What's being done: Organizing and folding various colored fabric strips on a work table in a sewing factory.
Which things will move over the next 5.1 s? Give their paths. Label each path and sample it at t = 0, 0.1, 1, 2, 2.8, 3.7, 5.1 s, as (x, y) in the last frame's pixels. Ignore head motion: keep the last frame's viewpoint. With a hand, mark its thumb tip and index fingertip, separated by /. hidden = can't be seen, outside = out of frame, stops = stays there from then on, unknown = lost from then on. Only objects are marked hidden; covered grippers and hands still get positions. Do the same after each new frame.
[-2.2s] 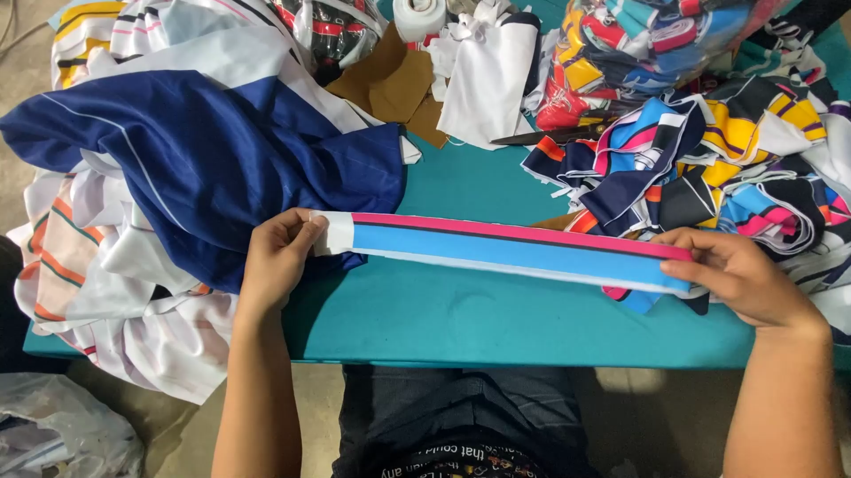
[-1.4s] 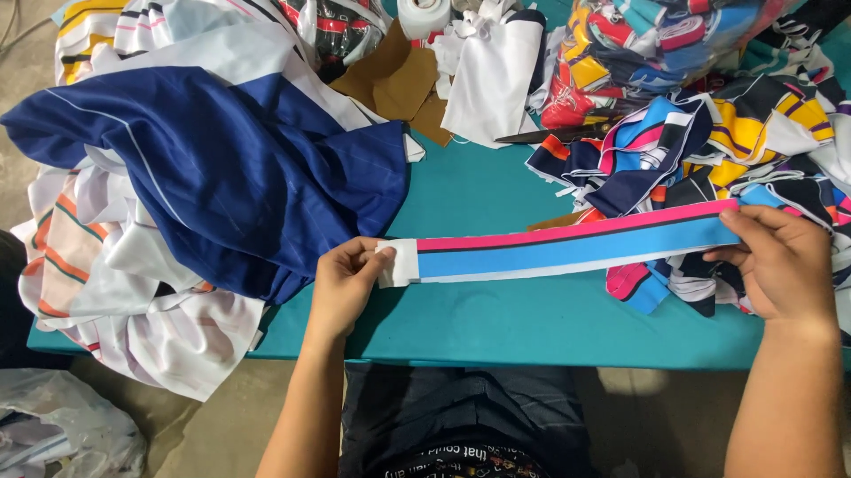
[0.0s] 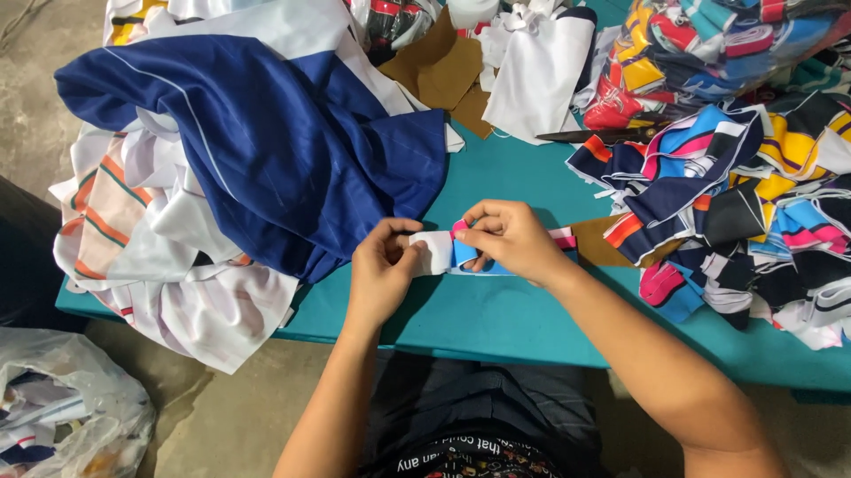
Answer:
blue and pink striped fabric strip: (463, 251) (463, 250) (466, 248) (463, 250) (459, 251) (491, 253) (530, 238)
left hand: (418, 245)/(421, 232) (419, 244)/(415, 230) (438, 251)/(432, 232) (408, 250)/(417, 248) (418, 251)/(423, 235) (426, 251)/(416, 237) (512, 226)/(513, 218)
right hand: (461, 237)/(460, 230) (462, 237)/(462, 228) (457, 228)/(462, 224) (457, 231)/(460, 227) (447, 242)/(450, 236) (452, 248)/(440, 242) (518, 222)/(510, 225)

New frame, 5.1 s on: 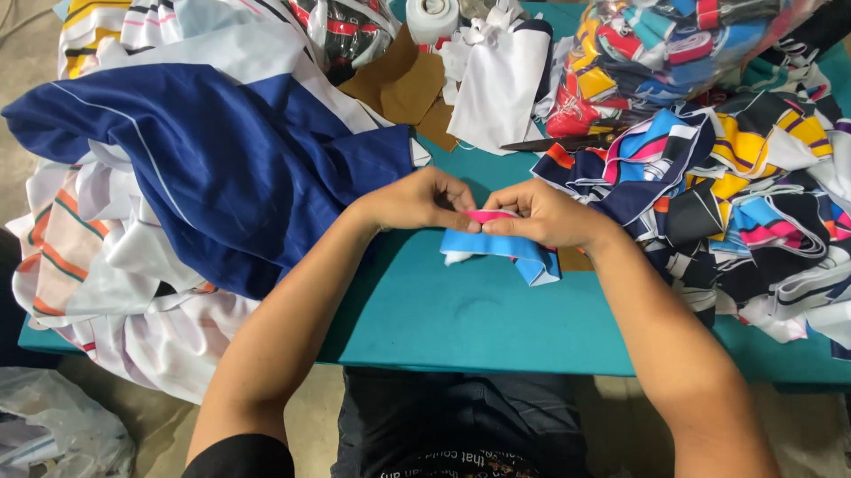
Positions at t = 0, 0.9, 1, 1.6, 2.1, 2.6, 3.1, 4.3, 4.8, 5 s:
blue and pink striped fabric strip: (496, 243) (483, 175) (480, 176) (487, 169) (486, 163) (489, 160) (508, 148) (461, 169) (449, 168) (448, 172)
left hand: (477, 232)/(478, 224) (441, 171)/(445, 167) (439, 172)/(446, 166) (433, 162)/(439, 155) (424, 148)/(426, 141) (424, 151)/(425, 144) (431, 147)/(431, 144) (449, 163)/(449, 161) (447, 159)/(448, 159) (449, 156)/(446, 160)
right hand: (483, 228)/(476, 231) (526, 178)/(525, 172) (527, 183)/(524, 175) (538, 172)/(531, 168) (537, 171)/(534, 166) (542, 164)/(537, 158) (564, 139)/(569, 131) (467, 161)/(476, 152) (451, 170)/(453, 161) (447, 174)/(450, 167)

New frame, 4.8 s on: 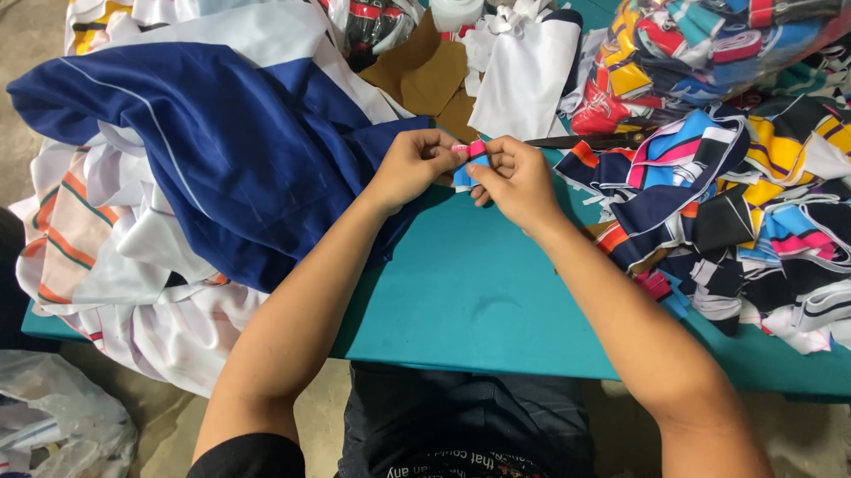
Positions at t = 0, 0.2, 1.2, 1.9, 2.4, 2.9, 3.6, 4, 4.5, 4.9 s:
blue and pink striped fabric strip: (468, 165) (468, 169) (515, 199) (503, 193) (504, 195) (503, 196) (506, 195) (514, 186) (512, 199) (505, 197)
left hand: (468, 156)/(468, 156) (470, 153)/(466, 157) (495, 190)/(498, 181) (496, 197)/(500, 186) (493, 196)/(495, 190) (490, 202)/(494, 191) (488, 203)/(493, 191) (487, 202)/(494, 196) (509, 209)/(501, 222) (498, 198)/(501, 210)
right hand: (471, 167)/(472, 158) (467, 172)/(469, 165) (507, 196)/(507, 193) (512, 199)/(514, 195) (513, 201)/(515, 197) (514, 203)/(515, 198) (515, 204)/(511, 182) (525, 186)/(525, 181) (507, 194)/(508, 186) (511, 186)/(513, 173)

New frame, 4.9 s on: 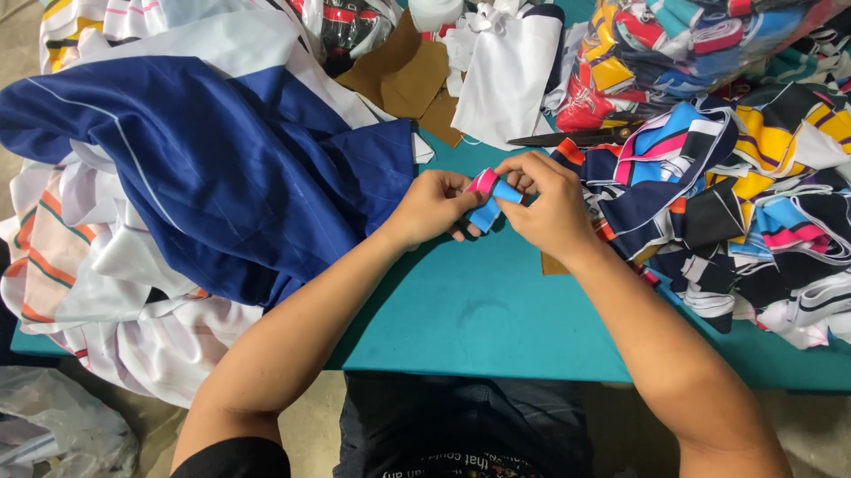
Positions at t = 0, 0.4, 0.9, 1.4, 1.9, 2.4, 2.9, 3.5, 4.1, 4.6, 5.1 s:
blue and pink striped fabric strip: (491, 197) (503, 191) (502, 194) (501, 194) (483, 197) (477, 191) (479, 201) (479, 202) (495, 187) (502, 182) (502, 183)
left hand: (483, 198)/(487, 209) (484, 204)/(487, 214) (494, 203)/(500, 168) (484, 200)/(494, 200) (473, 172)/(481, 193) (468, 189)/(482, 181) (469, 198)/(480, 191) (475, 205)/(469, 203) (478, 194)/(470, 180) (483, 185)/(483, 178) (483, 185)/(488, 180)

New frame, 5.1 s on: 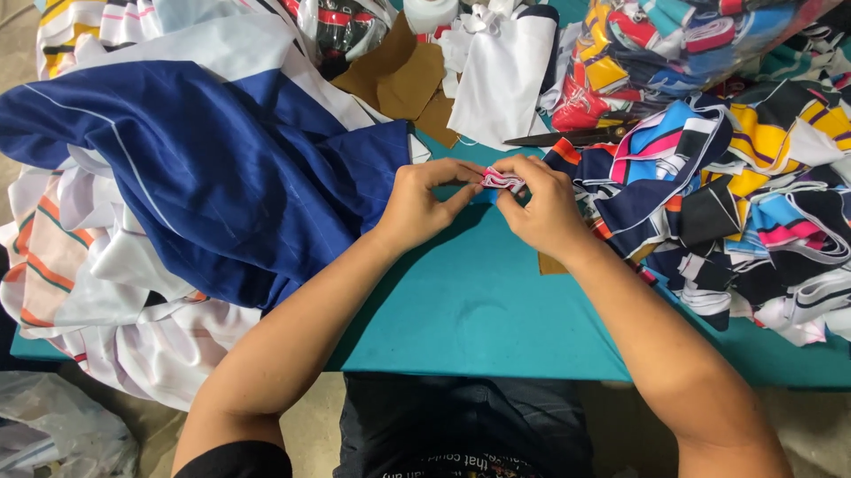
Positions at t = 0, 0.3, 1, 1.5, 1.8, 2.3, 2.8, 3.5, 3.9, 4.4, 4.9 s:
blue and pink striped fabric strip: (499, 183) (500, 187) (488, 185) (487, 186) (487, 179) (493, 188) (489, 188) (474, 191) (475, 191) (485, 168) (493, 162)
left hand: (480, 185)/(485, 181) (483, 188)/(487, 183) (476, 192)/(481, 146) (480, 193)/(478, 179) (490, 191)/(486, 185) (486, 198)/(492, 173) (472, 191)/(474, 183) (473, 192)/(476, 182) (478, 190)/(480, 187) (489, 173)/(487, 161) (499, 159)/(497, 151)
right hand: (504, 187)/(492, 170) (505, 193)/(499, 178) (496, 196)/(498, 173) (493, 192)/(497, 175) (488, 177)/(488, 176) (492, 186)/(485, 176) (491, 195)/(492, 183) (493, 192)/(487, 181) (491, 192)/(484, 169) (491, 175)/(482, 161) (501, 167)/(494, 166)

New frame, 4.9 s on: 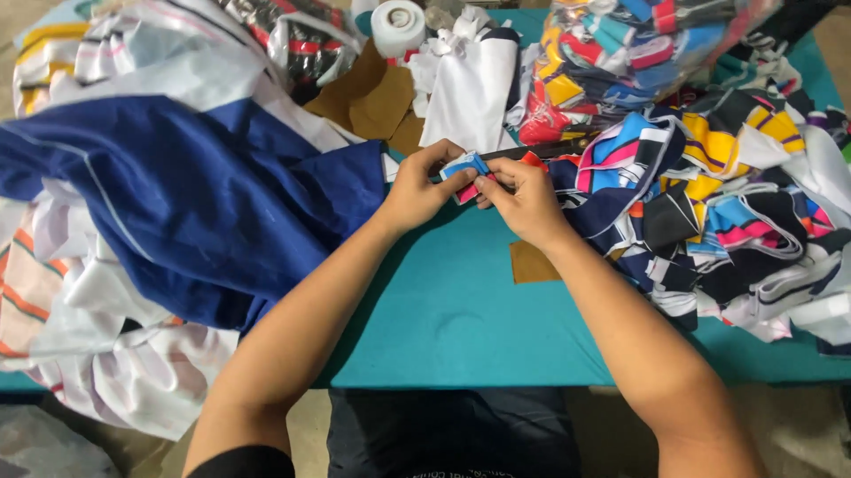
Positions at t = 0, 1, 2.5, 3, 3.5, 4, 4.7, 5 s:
yellow fabric strip with purple stripe: (711, 149) (711, 149) (779, 143) (464, 188) (451, 226) (456, 223) (463, 211) (460, 197)
left hand: (471, 172)/(469, 164) (472, 169)/(468, 176) (736, 162)/(724, 153) (443, 167)/(443, 189) (450, 191)/(440, 230) (451, 184)/(454, 197) (451, 184)/(448, 199) (407, 161)/(419, 167)
right hand: (473, 179)/(467, 178) (819, 73)/(802, 48) (671, 299)/(671, 290) (630, 288)/(629, 281) (465, 218)/(463, 174) (474, 210)/(472, 205) (513, 179)/(505, 170) (549, 161)/(537, 143)

